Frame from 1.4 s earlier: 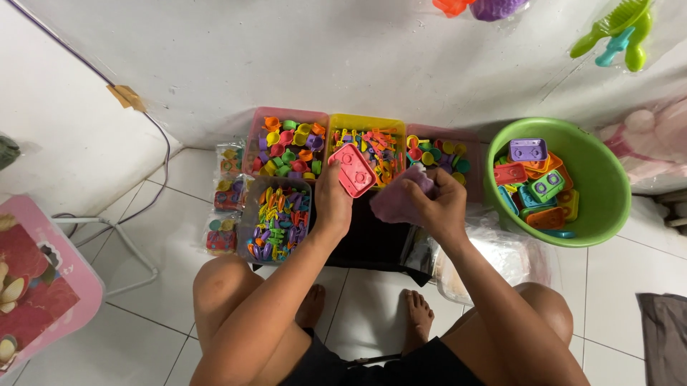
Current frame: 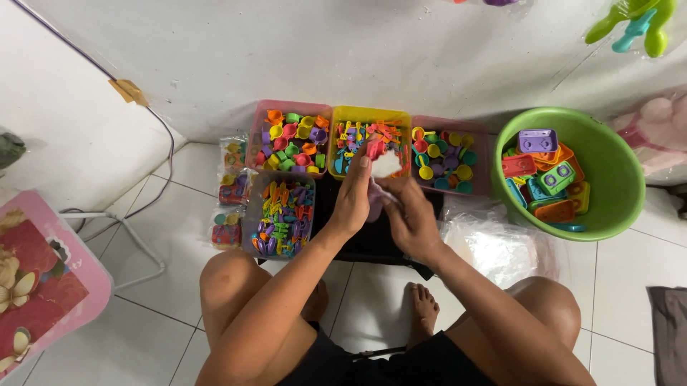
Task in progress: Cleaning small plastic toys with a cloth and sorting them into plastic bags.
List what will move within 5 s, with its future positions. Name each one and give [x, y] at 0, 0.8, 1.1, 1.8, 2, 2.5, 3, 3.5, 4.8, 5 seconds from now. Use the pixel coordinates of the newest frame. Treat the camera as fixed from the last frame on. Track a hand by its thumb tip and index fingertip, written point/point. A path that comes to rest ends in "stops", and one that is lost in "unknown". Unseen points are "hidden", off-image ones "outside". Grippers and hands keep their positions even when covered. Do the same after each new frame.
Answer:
pink toy stove: [374, 151] [375, 170] [375, 175] [372, 199] [371, 196] [371, 194] [366, 190] [357, 183] stops
left hand: [369, 156]/[378, 132] [371, 161]/[384, 155] [374, 161]/[382, 179] [378, 174]/[388, 159] [377, 170]/[387, 160] [370, 166]/[389, 162] [345, 151]/[382, 156] [342, 153]/[379, 160] [336, 152]/[382, 153] [339, 153]/[383, 152]
right hand: [386, 196]/[376, 180] [381, 205]/[368, 206] [383, 207]/[369, 207] [393, 192]/[386, 180] [393, 188]/[382, 179] [394, 189]/[382, 180] [394, 191]/[381, 183] [385, 199]/[365, 194] [381, 215]/[367, 208] [382, 211]/[369, 201]

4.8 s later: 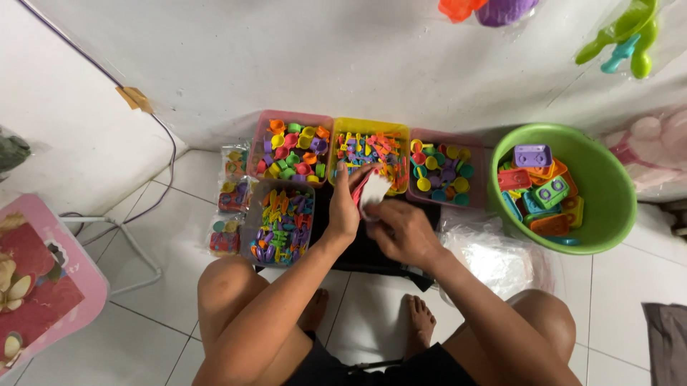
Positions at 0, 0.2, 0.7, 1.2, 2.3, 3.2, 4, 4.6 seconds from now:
pink toy stove: [359, 188] [361, 190] [360, 182] [360, 189] [366, 200] [372, 200] [366, 187] [361, 178]
purple and white cloth: [372, 195] [376, 197] [406, 199] [369, 207] [381, 200] [389, 179] [381, 185] [376, 191]
left hand: [338, 160]/[383, 161] [341, 160]/[384, 161] [345, 164]/[367, 152] [352, 170]/[379, 163] [361, 160]/[380, 173] [368, 162]/[391, 160] [360, 142]/[378, 154] [336, 149]/[378, 149]
right hand: [381, 222]/[368, 215] [382, 218]/[370, 208] [428, 191]/[422, 178] [381, 214]/[369, 199] [387, 204]/[378, 190] [383, 199]/[382, 213] [383, 202]/[363, 198] [377, 213]/[363, 211]

